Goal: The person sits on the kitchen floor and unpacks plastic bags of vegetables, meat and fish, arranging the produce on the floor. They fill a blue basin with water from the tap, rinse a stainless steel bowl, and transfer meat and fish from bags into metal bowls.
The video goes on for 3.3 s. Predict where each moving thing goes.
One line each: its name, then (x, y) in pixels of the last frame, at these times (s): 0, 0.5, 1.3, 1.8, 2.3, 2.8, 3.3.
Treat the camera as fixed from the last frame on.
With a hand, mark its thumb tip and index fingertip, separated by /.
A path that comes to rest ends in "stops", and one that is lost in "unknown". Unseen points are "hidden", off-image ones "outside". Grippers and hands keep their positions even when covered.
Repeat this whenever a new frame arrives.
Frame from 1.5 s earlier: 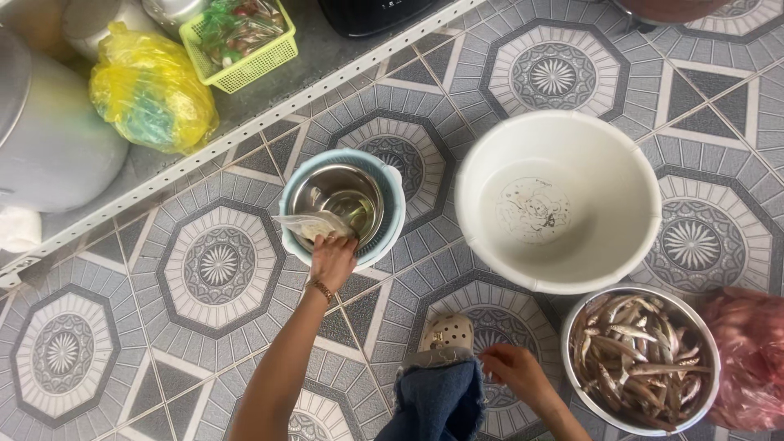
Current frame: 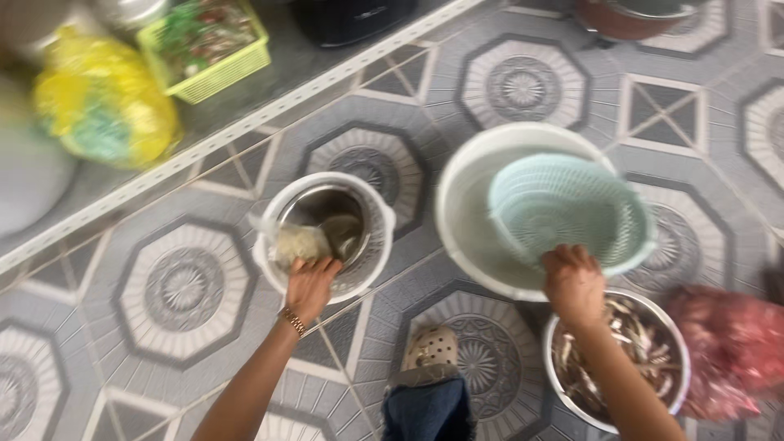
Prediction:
light blue plastic colander: (571, 216) (517, 216) (592, 186) outside (512, 87) (309, 99) (537, 153)
large white plastic basin: (529, 211) (529, 211) (601, 188) outside (532, 102) (324, 98) (552, 151)
large stainless steel bowl: hidden hidden outside outside (605, 324) (321, 279) (329, 254)
small steel bowl with a clear bag of food: (323, 229) (323, 247) (323, 247) (323, 247) (323, 247) hidden hidden
left hand: (320, 281)/(336, 269) (408, 269)/(401, 258) (493, 256)/(497, 241) (652, 309)/(643, 296) (398, 193)/(394, 192) (247, 224)/(245, 221) (424, 251)/(427, 229)
right hand: (552, 267)/(546, 265) (551, 338)/(550, 327) outside outside (640, 378)/(636, 395) (366, 246)/(365, 257) (613, 413)/(615, 403)

